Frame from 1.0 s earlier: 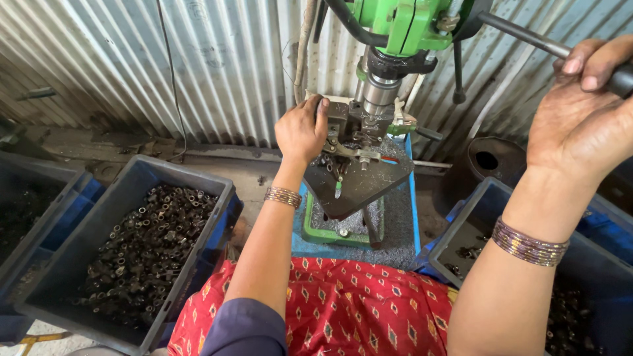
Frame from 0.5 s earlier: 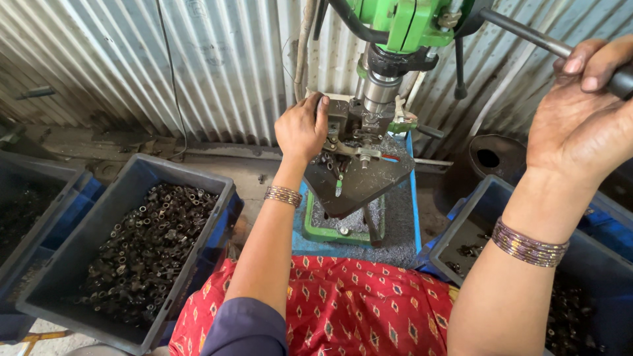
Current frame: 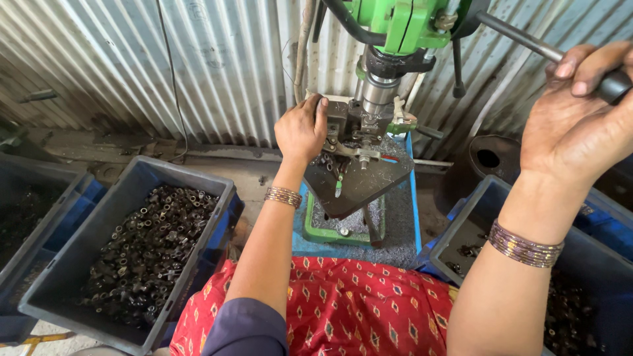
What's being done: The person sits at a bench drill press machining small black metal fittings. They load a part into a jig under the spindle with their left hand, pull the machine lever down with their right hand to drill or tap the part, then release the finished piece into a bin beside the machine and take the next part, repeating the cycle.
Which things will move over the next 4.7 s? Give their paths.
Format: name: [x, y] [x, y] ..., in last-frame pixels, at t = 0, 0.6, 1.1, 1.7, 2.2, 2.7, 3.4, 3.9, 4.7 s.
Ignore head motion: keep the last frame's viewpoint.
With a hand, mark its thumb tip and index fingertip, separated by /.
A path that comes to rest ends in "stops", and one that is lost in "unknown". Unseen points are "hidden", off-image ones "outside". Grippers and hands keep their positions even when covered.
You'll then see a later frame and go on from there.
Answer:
drill press feed lever: [544, 49] [537, 54] [519, 69] outside outside outside outside outside outside
metal toggle clamp: [343, 150] [342, 150] [342, 150] [315, 153] [315, 153] [315, 153] [315, 153] [315, 153] hidden
small black metal fitting: [368, 139] [368, 139] [368, 139] [372, 157] hidden hidden hidden hidden hidden
small black metal fitting: hidden hidden hidden hidden hidden [340, 159] [364, 154] [366, 146] [365, 137]
left hand: [324, 100]/[319, 97] [324, 101]/[318, 96] [324, 102]/[312, 98] [352, 142]/[372, 136] [437, 189]/[427, 170] [366, 164]/[363, 158] [365, 154]/[368, 150] [362, 146]/[358, 142] [319, 122]/[304, 111]
right hand: [605, 76]/[587, 96] [611, 81]/[592, 98] [599, 99]/[578, 112] outside outside outside outside outside outside

